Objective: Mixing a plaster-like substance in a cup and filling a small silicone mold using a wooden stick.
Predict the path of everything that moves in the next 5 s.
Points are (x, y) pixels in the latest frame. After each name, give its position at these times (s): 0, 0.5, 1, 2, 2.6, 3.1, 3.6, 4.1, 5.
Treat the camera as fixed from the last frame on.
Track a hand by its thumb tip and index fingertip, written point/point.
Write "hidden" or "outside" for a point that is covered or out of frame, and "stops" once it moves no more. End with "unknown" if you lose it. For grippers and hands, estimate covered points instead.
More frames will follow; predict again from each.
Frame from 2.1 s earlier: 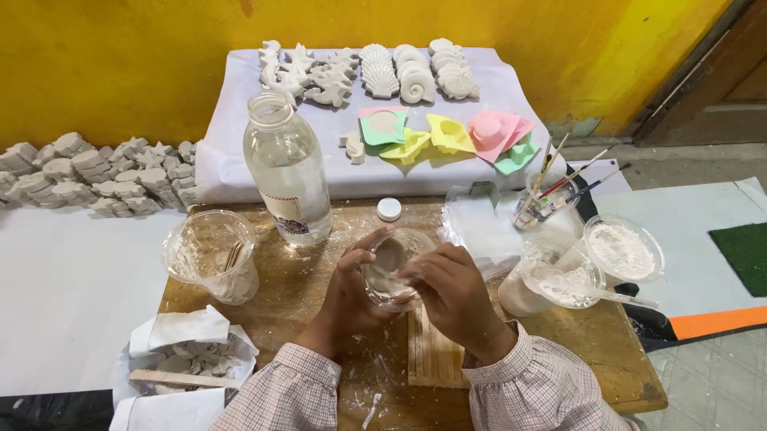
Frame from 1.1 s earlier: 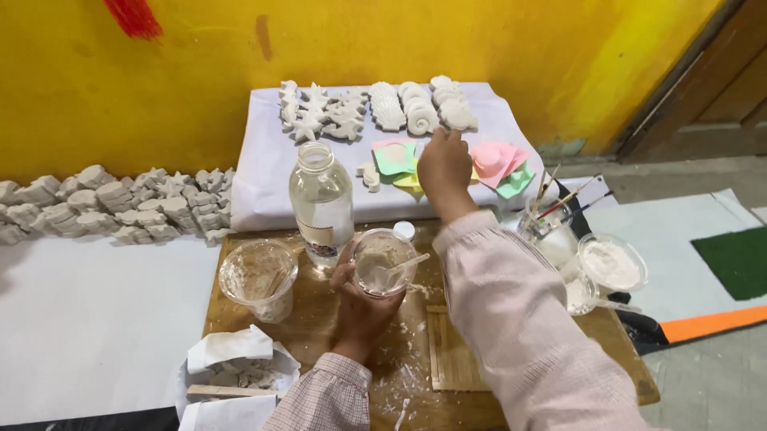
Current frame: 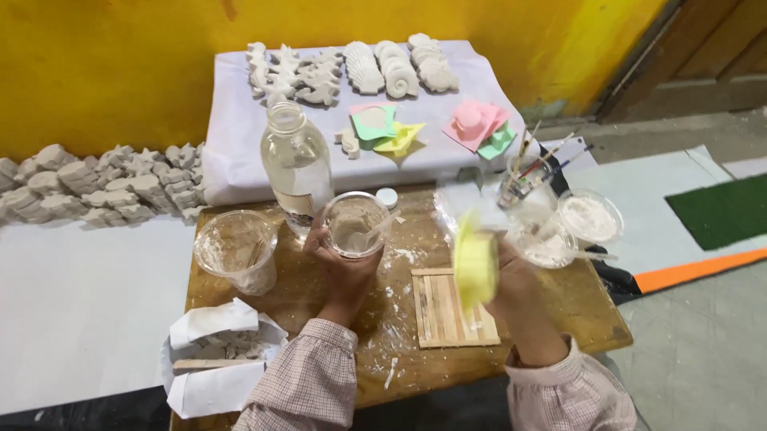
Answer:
yellow silicone scallop mold: (473, 266) (449, 304) (444, 313) (489, 320) (445, 319) (430, 281) (402, 299) (402, 303) (433, 305)
square popsicle-stick mat: (454, 309) (454, 309) (454, 309) (454, 309) (454, 309) (454, 309) (454, 309) (454, 309) (424, 306)
right hand: (477, 241)/(469, 232) (473, 306)/(463, 299) (465, 302)/(459, 302) (518, 298)/(494, 301) (469, 306)/(464, 301) (450, 315)/(449, 299) (424, 330)/(409, 312) (415, 280)/(409, 272) (463, 314)/(455, 310)

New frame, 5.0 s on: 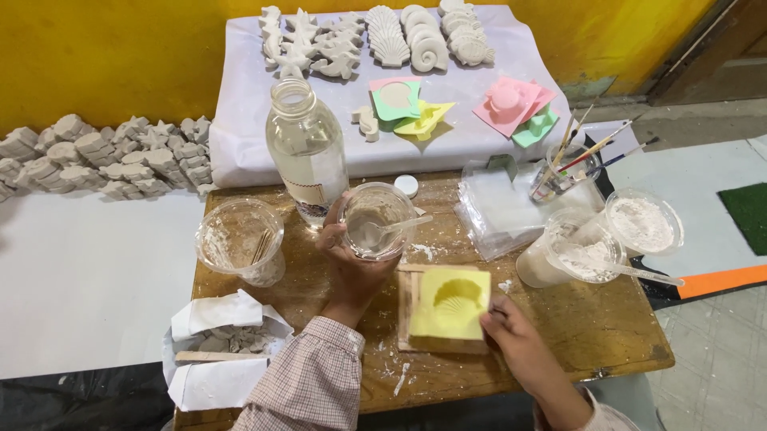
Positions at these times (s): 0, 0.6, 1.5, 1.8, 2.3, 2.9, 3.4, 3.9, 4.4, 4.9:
clear plastic cup of plaster mix: (378, 221) (388, 222) (411, 232) (412, 232) (409, 229) (397, 220) (403, 223) (415, 234) stops
clear plastic spoon: (401, 226) (410, 229) (410, 235) (420, 234) (418, 249) (417, 230) (412, 231) (418, 257) (427, 246) (443, 246)
yellow silicone scallop mold: (451, 304) (429, 300) stops
left hand: (403, 237)/(348, 228) (413, 245)/(361, 225) (429, 255)/(387, 234) (431, 258)/(389, 234) (431, 251)/(383, 230) (423, 244)/(371, 222) (426, 243)/(380, 224) (434, 256)/(394, 236) (430, 258)/(400, 240) (430, 258)/(392, 238)
right hand: (484, 315)/(475, 309) (481, 287)/(485, 272) (419, 251)/(416, 246) (446, 244)/(432, 241) (432, 255)/(427, 253) (447, 261)/(438, 255) (441, 259)/(433, 254) (432, 255)/(429, 256) (452, 241)/(430, 244) (504, 256)/(485, 250)

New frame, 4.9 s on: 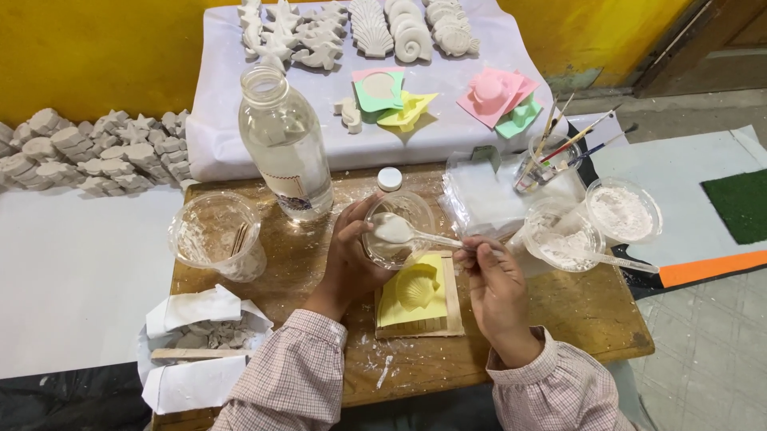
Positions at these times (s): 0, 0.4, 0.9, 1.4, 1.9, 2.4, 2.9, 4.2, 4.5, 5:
clear plastic cup of plaster mix: (397, 230) (386, 223) (379, 221) (379, 222) (379, 222) (379, 221) (398, 235) (377, 218) stops
clear plastic spoon: (425, 237) (459, 270) (453, 287) (432, 298) (430, 296) (434, 293) (398, 237) (460, 281) (455, 289) (439, 299)
left hand: (413, 249)/(372, 229) (406, 252)/(361, 222) (404, 250)/(353, 219) (406, 251)/(354, 220) (404, 249)/(353, 221) (404, 252)/(354, 221) (414, 255)/(382, 235) (401, 245)/(349, 216) (395, 242)/(345, 211) (395, 241)/(345, 212)
right hand: (486, 246)/(467, 240) (532, 284)/(519, 281) (508, 302)/(490, 296) (466, 312)/(451, 308) (469, 316)/(448, 312) (476, 315)/(456, 309) (405, 245)/(401, 240) (527, 303)/(504, 294) (512, 325)/(496, 312) (479, 327)/(459, 317)

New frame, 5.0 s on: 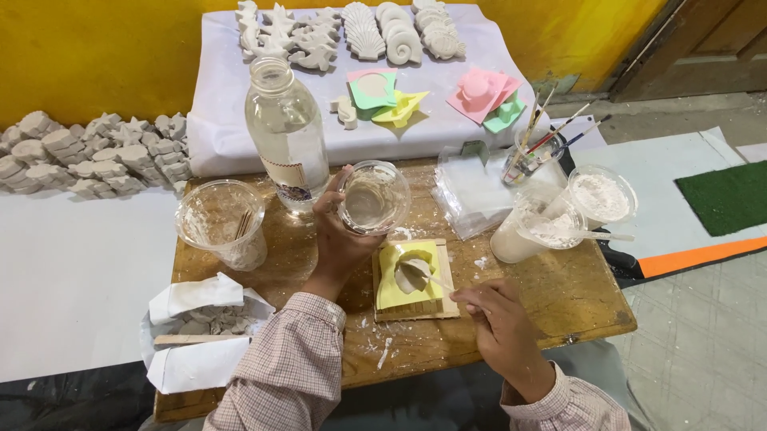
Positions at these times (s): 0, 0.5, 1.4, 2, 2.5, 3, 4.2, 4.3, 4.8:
clear plastic cup of plaster mix: (373, 199) (380, 206) (397, 225) (391, 212) (377, 203) (377, 204) (377, 203) (377, 204) (390, 215)
clear plastic spoon: (435, 280) (448, 252) (401, 232) (440, 246) (442, 270) (441, 273) (428, 287) (428, 285) (398, 216)
left hand: (392, 225)/(346, 195) (402, 235)/(357, 202) (411, 244)/(382, 221) (410, 237)/(369, 212) (400, 229)/(353, 201) (401, 231)/(354, 202) (399, 229)/(353, 201) (399, 229)/(352, 202) (409, 236)/(370, 213)
right hand: (473, 305)/(454, 295) (502, 281)/(485, 272) (416, 236)/(405, 237) (509, 253)/(485, 249) (495, 293)/(474, 286) (478, 294)/(455, 289) (468, 298)/(445, 295) (467, 301)/(444, 294) (424, 232)/(411, 226)

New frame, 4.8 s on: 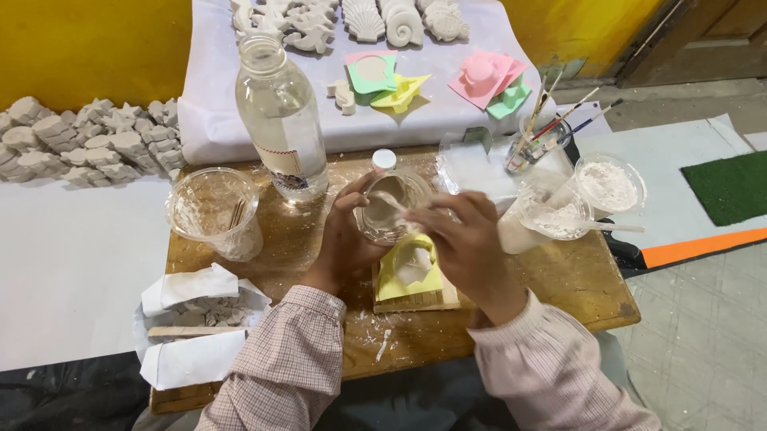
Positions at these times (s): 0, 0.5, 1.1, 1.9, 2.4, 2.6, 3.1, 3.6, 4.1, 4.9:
clear plastic cup of plaster mix: (392, 207) (400, 211) (407, 218) (380, 195) (379, 193) (379, 191) (378, 192) (382, 195) (392, 208) (398, 203)
clear plastic spoon: (400, 208) (406, 219) (407, 237) (453, 260) (443, 279) (441, 273) (444, 269) (451, 262) (388, 207) (396, 196)
left hand: (411, 229)/(371, 205) (414, 234)/(382, 212) (417, 240)/(393, 219) (402, 222)/(358, 194) (399, 220)/(354, 192) (400, 220)/(353, 192) (400, 220)/(353, 192) (404, 224)/(360, 195) (411, 229)/(377, 206) (415, 223)/(380, 206)
right hand: (427, 225)/(414, 219) (428, 215)/(423, 226) (419, 236)/(406, 235) (510, 291)/(497, 279) (485, 305)/(475, 297) (486, 301)/(476, 288) (481, 295)/(473, 276) (501, 300)/(491, 285) (397, 213)/(398, 214) (409, 218)/(409, 211)

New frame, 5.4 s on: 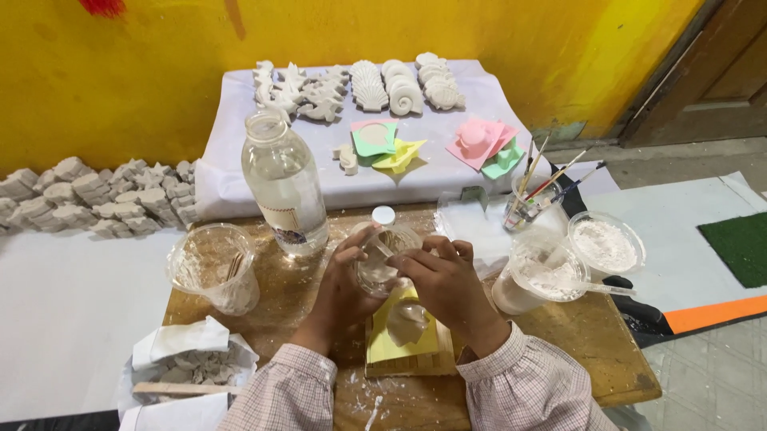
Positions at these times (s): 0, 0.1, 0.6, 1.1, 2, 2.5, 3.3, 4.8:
clear plastic cup of plaster mix: (386, 259) (386, 257) (389, 260) (385, 256) (383, 258) (385, 260) (390, 261) (371, 250)
clear plastic spoon: (383, 249) (387, 254) (389, 265) (379, 261) (381, 255) (386, 250) (385, 272) (437, 334)
left hand: (402, 277)/(368, 260) (403, 276)/(369, 260) (401, 280)/(371, 262) (398, 275)/(365, 260) (398, 277)/(365, 262) (401, 279)/(367, 262) (400, 280)/(370, 265) (390, 278)/(350, 248)
right hand: (397, 268)/(398, 265) (398, 271)/(400, 269) (392, 272)/(398, 270) (389, 276)/(391, 271) (390, 268)/(394, 267) (397, 266)/(397, 263) (394, 274)/(392, 275) (470, 369)/(464, 351)

